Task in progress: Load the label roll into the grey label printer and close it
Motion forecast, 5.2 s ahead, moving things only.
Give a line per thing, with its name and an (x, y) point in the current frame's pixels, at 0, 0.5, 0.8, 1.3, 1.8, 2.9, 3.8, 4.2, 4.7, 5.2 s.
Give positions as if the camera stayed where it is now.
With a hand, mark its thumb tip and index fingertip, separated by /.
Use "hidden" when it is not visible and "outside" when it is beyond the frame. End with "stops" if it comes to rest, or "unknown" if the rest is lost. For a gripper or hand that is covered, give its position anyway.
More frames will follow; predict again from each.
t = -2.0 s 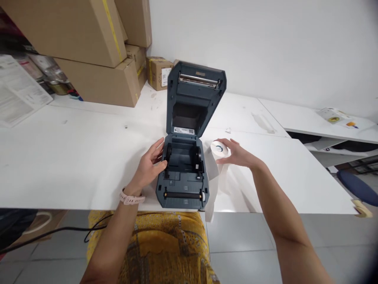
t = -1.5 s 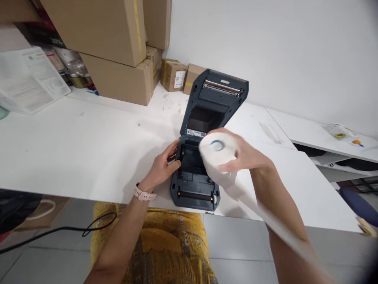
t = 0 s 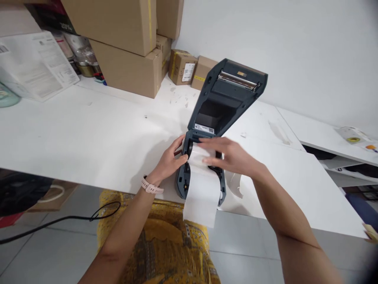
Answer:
grey label printer with hinged lid: (206, 133) (208, 148) (210, 162) (209, 163) (210, 172) (206, 163) (211, 137) (208, 133) stops
large white label roll: (200, 156) (203, 155) (203, 155) (203, 155) (203, 155) (203, 155) (203, 155) (203, 155) (199, 152) (240, 151)
thin white paper roll: hidden (245, 165) (245, 165) (245, 165) (245, 165) (245, 165) (245, 165) (245, 165) (245, 165) (254, 167)
left hand: (191, 155)/(187, 133) (192, 152)/(189, 134) (172, 138)/(175, 131) (204, 175)/(188, 144) (200, 221)/(189, 228) (186, 192)/(183, 165) (194, 151)/(188, 124) (189, 157)/(187, 127) stops

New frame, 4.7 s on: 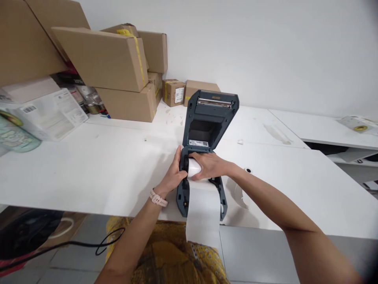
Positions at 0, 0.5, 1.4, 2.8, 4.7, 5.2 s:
large white label roll: (197, 167) (233, 161) (229, 166) stops
thin white paper roll: (247, 171) (254, 173) (273, 177) (197, 179) stops
left hand: (187, 173)/(180, 146) (188, 172)/(179, 145) (189, 173)/(182, 145) (191, 173)/(182, 146) (198, 180)/(186, 148) (204, 213)/(206, 191)
right hand: (192, 178)/(188, 159) (239, 165)/(234, 141) (278, 174)/(255, 163) (197, 194)/(193, 183) (205, 201)/(194, 185) (205, 202)/(194, 184)

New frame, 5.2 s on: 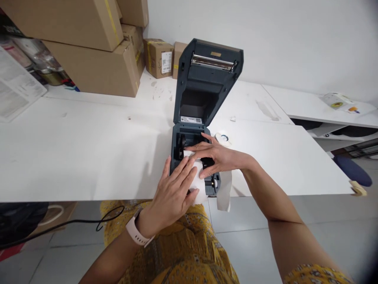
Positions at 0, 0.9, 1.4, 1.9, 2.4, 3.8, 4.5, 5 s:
grey label printer with hinged lid: (194, 125) (194, 125) (196, 149) (192, 151) (191, 153) (194, 156) (195, 125) (194, 125)
left hand: (198, 189)/(200, 169) (217, 269)/(221, 231) (149, 266)/(153, 243) (193, 172)/(175, 148) (181, 188)/(165, 167) (174, 180)/(171, 153) (178, 148)/(170, 132) (179, 151)/(172, 136)
right hand: (199, 179)/(187, 163) (280, 50)/(252, 55) (261, 164)/(219, 147) (214, 177)/(219, 149) (212, 174)/(223, 149) (222, 180)/(223, 154) (260, 53)/(234, 55) (193, 150)/(192, 152)

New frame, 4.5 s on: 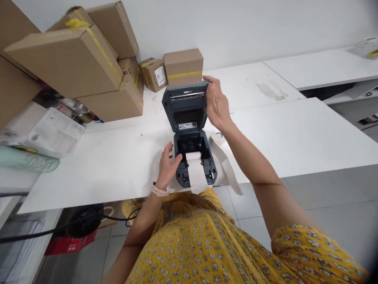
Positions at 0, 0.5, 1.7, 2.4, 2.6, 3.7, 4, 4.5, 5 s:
grey label printer with hinged lid: (190, 132) (189, 132) (189, 132) (189, 132) (189, 132) (189, 132) (189, 132) (189, 132) (195, 155)
large white label roll: (218, 138) (218, 138) (218, 138) (214, 139) (213, 140) (192, 149) stops
thin white paper roll: (193, 156) (193, 156) (245, 144) stops
left hand: (180, 153)/(172, 141) (181, 155)/(174, 144) (177, 155)/(173, 144) (177, 156)/(174, 143) (177, 156)/(175, 143) (177, 156)/(174, 144) (195, 172)/(193, 155) (207, 199)/(207, 180) (178, 173)/(168, 159)
right hand: (212, 83)/(202, 77) (190, 154)/(190, 155) (249, 138)/(254, 129) unknown

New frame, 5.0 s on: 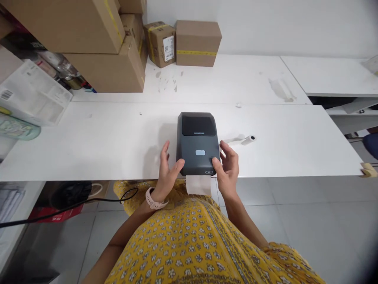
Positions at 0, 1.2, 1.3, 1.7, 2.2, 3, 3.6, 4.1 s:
grey label printer with hinged lid: (198, 144) (197, 144) (197, 144) (197, 144) (197, 145) (196, 118) stops
large white label roll: (195, 137) (195, 137) (195, 137) (195, 137) (195, 137) (195, 137) (193, 136) (235, 130)
left hand: (180, 160)/(171, 144) (201, 185)/(204, 183) (201, 185)/(203, 184) (180, 177)/(177, 187) (189, 171)/(175, 147) (184, 142)/(177, 130) (179, 144)/(179, 135) (178, 144)/(179, 136)
right hand: (214, 160)/(220, 147) (213, 159)/(217, 144) (212, 160)/(218, 143) (196, 168)/(196, 155) (214, 167)/(217, 149) (237, 33)/(224, 36) (190, 145)/(185, 128) (231, 141)/(229, 100)

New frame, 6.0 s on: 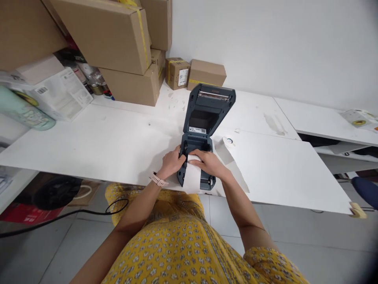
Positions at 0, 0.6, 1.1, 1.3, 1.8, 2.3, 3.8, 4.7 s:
grey label printer with hinged lid: (199, 134) (199, 134) (199, 134) (199, 134) (199, 134) (199, 134) (198, 158) (198, 158)
left hand: (181, 155)/(182, 146) (185, 153)/(183, 147) (186, 154)/(183, 148) (186, 153)/(183, 147) (193, 163)/(195, 157) (199, 173)/(203, 171) (192, 165)/(180, 148) (205, 189)/(207, 205)
right hand: (189, 160)/(189, 155) (194, 159)/(192, 159) (191, 170)/(188, 163) (191, 169)/(189, 164) (191, 172)/(190, 162) (193, 176)/(190, 163) (210, 166)/(217, 151) (209, 167)/(216, 151)

